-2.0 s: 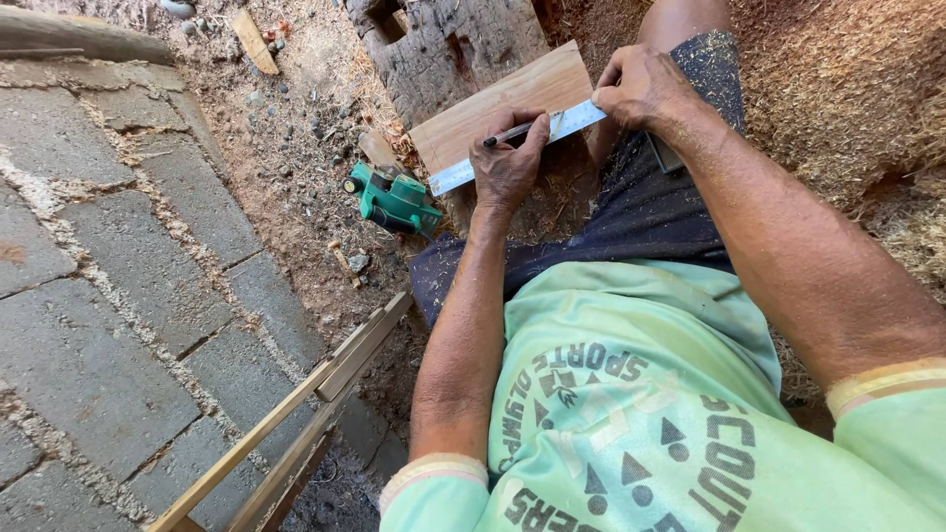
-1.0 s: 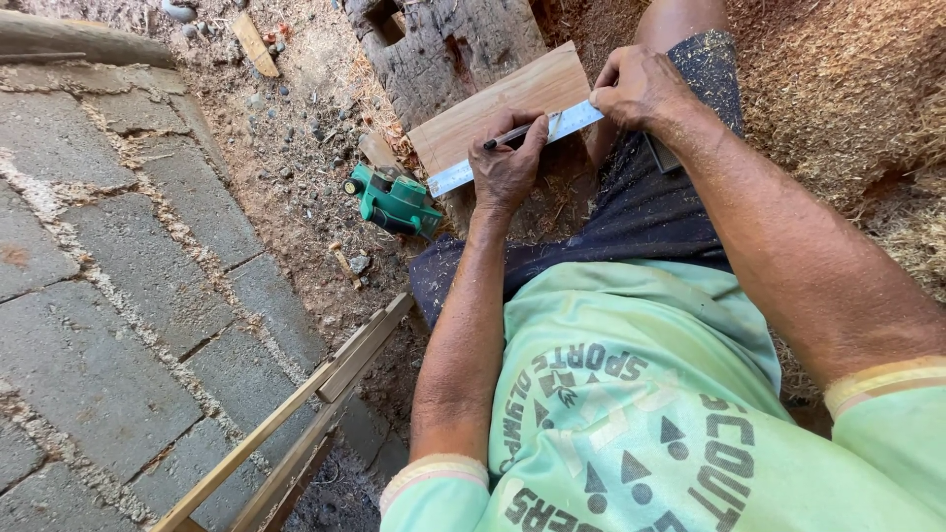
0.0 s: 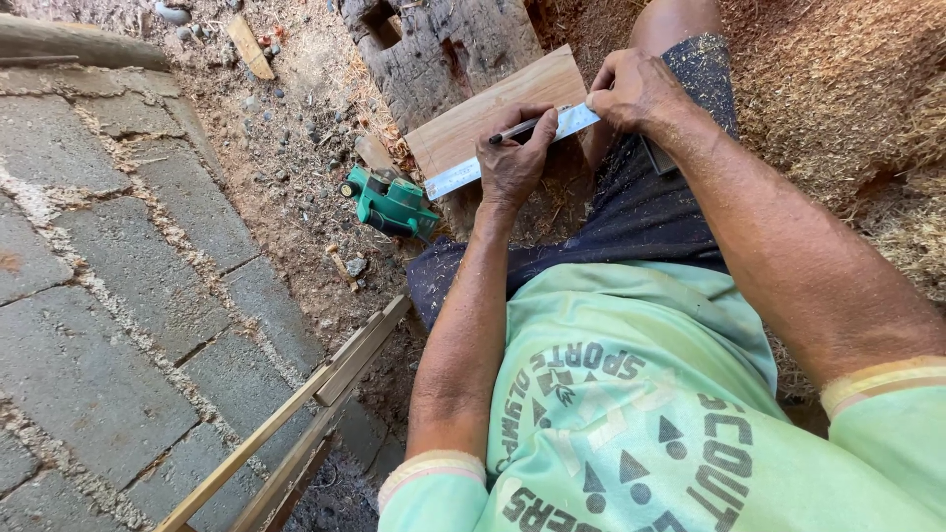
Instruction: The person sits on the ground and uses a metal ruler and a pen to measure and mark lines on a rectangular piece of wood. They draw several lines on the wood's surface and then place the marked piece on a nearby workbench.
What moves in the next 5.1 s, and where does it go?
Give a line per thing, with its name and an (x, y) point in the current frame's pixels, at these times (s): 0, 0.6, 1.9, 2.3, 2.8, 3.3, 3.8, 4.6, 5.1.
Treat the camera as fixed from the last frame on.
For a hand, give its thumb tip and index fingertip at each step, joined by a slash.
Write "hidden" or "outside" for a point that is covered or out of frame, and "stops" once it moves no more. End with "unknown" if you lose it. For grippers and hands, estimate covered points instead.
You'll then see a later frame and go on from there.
metal try square ruler: (560, 126) (563, 125) (568, 130) (540, 146) (525, 151) (547, 88) outside (506, 45) (485, 52)
pen with black cap: (519, 129) (523, 131) (528, 135) (470, 153) (399, 217) (364, 238) (575, 85) (520, 146) (518, 163)
left hand: (552, 114)/(548, 107) (555, 115)/(551, 110) (557, 120)/(553, 116) (465, 136)/(487, 140) (414, 189)/(428, 199) (390, 194)/(400, 201) (603, 129)/(577, 86) (548, 120)/(539, 121) (526, 147)/(507, 133)
right hand: (597, 101)/(600, 97) (597, 102)/(603, 100) (601, 108)/(604, 102) (599, 108)/(603, 103) (597, 106)/(602, 102) (621, 56)/(623, 58) outside (592, 70)/(586, 64) (513, 186)/(508, 149)

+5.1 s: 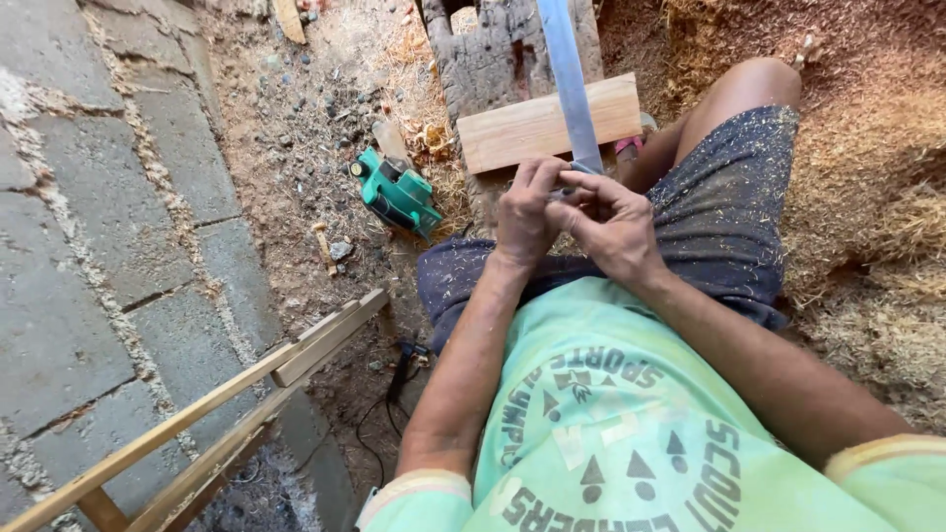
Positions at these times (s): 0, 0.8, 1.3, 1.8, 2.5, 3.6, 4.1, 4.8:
metal try square ruler: (571, 89) (588, 97) (591, 112) (589, 114) (588, 116) (586, 115) stops
pen with black cap: (569, 194) (638, 171) (638, 171) (635, 173) (632, 180) (631, 180) (647, 124) (653, 204)
left hand: (576, 182)/(564, 164) (574, 179)/(598, 150) (569, 203)/(599, 138) (571, 204)/(596, 143) (571, 205)/(596, 143) (569, 203)/(592, 143) stops
right hand: (559, 212)/(562, 178) (609, 162)/(606, 167) (608, 167)/(604, 171) (607, 168)/(603, 174) (607, 168)/(601, 173) (612, 168)/(602, 174) (650, 109)/(639, 105) (639, 194)/(629, 199)

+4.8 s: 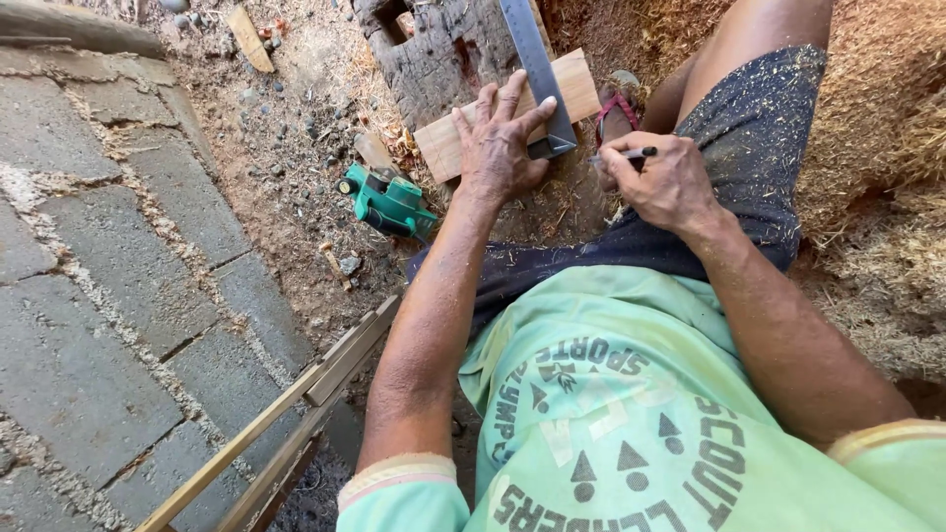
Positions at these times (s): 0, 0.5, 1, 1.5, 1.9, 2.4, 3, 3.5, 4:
metal try square ruler: (535, 68) (542, 72) (543, 71) (545, 69) (540, 70) (525, 60) (529, 43) (524, 52) (533, 60)
pen with black cap: (627, 155) (642, 122) (650, 122) (654, 118) (648, 119) (573, 75) (649, 118) (652, 88) (643, 89)
right hand: (608, 148)/(602, 154) (621, 113)/(617, 133) (631, 109)/(618, 131) (634, 107)/(616, 125) (626, 102)/(612, 108) (556, 66)/(556, 53) (626, 112)/(618, 119) (641, 70)/(623, 70) (641, 67)/(616, 77)

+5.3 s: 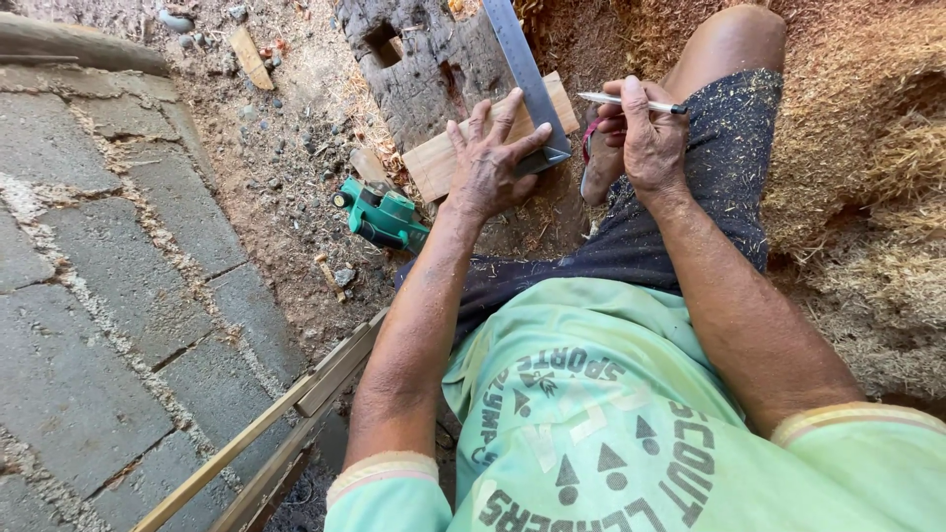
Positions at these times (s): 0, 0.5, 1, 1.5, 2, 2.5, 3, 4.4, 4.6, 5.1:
rectangular light wooden board: (491, 132) (491, 132) (491, 132) (491, 132) (491, 132) (491, 132) (491, 132) (503, 166) (509, 167) (468, 191)
metal try square ruler: (528, 77) (531, 77) (530, 79) (529, 81) (526, 81) (517, 68) (513, 61) (309, 249) (324, 240) (417, 168)
pen with black cap: (633, 102) (636, 101) (634, 104) (629, 106) (616, 103) (567, 80) (621, 147) (561, 96) (556, 118) (503, 160)
left hand: (532, 183)/(548, 132) (535, 183)/(551, 131) (538, 185)/(552, 132) (538, 186)/(550, 133) (538, 182)/(549, 133) (533, 182)/(548, 131) (531, 182)/(548, 131) (350, 302)/(338, 289) (371, 288)/(356, 280) (462, 227)/(453, 217)
right hand: (634, 81)/(608, 90) (637, 80)/(610, 90) (635, 83)/(609, 91) (628, 85)/(604, 93) (605, 92)/(593, 88) (553, 73)/(552, 60) (601, 141)/(594, 140) (568, 131)/(561, 97) (570, 156)/(562, 115) (506, 179)/(491, 153)

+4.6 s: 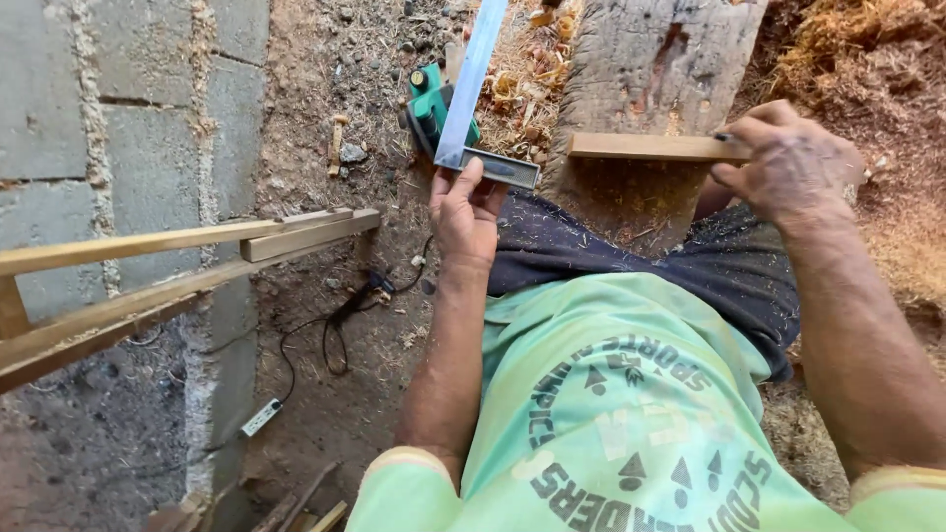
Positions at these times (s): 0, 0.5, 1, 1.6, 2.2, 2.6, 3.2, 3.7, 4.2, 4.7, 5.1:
rectangular light wooden board: (673, 148) (652, 140) (677, 129) (675, 133) (652, 139) (652, 139) (652, 139) (652, 139) (640, 129) (617, 118) (605, 118)
metal try square ruler: (469, 89) (606, 90) (690, 65) (613, 77) (619, 63) (553, 161) (585, 139) (624, 129) stops
pen with black cap: (727, 137) (677, 139) (702, 125) (712, 125) hidden hidden (492, 199) (518, 207) (521, 206) (525, 206) (535, 207)
left hand: (475, 165)/(461, 149) (599, 169)/(592, 157) (675, 142)/(666, 133) (612, 153)/(602, 145) (658, 122)/(621, 93) (653, 201)/(617, 160) (451, 203)/(461, 191) (585, 207)/(575, 146) stops
right hand: (714, 176)/(731, 140) (667, 155)/(669, 125) (670, 180)/(674, 103) (657, 185)/(690, 85) (659, 133)/(656, 93) (633, 168)/(627, 160) (660, 157)/(651, 152) (698, 108)/(713, 88) (657, 130)/(715, 56) (654, 125)/(643, 88) (656, 128)/(643, 96)

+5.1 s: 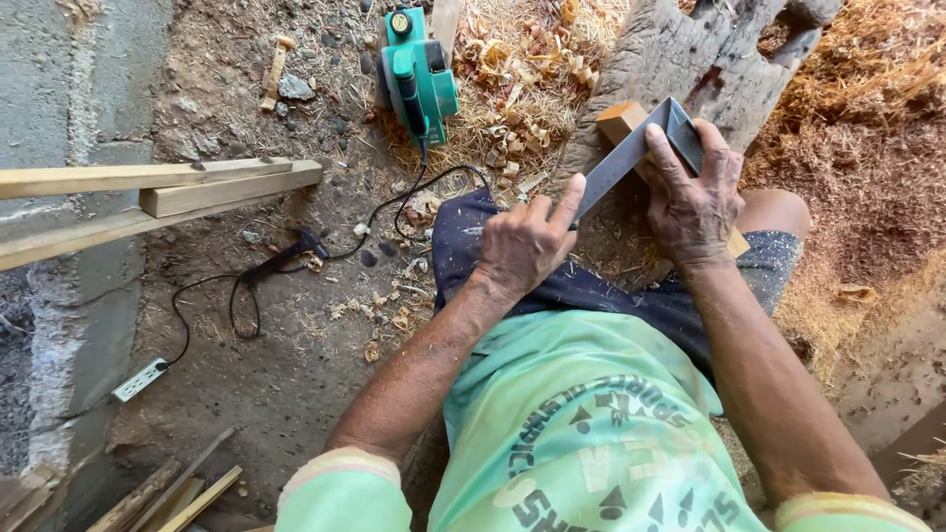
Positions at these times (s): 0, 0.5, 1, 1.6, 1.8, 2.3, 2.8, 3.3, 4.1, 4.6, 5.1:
rectangular light wooden board: (665, 174) (640, 173) (642, 168) (644, 173) (644, 173) (645, 174) (648, 175) (649, 178) (650, 177) (652, 180) (667, 186)
metal try square ruler: (618, 161) (621, 159) (626, 159) (625, 161) (626, 162) (629, 163) (631, 163) (629, 166) (627, 166) (618, 174) (610, 181)
pen with black cap: (517, 229) (519, 232) (523, 231) (525, 232) (525, 232) (527, 233) (529, 232) (529, 234) (526, 235) (556, 188) (596, 124)
left hand: (572, 234)/(578, 176) (569, 226)/(580, 177) (572, 230)/(582, 177) (570, 230)/(581, 181) (571, 232)/(582, 181) (573, 230)/(583, 181) (576, 233)/(586, 180) (574, 238)/(585, 183) (574, 240)/(584, 184) (579, 211)/(553, 163) (627, 118)/(628, 98)

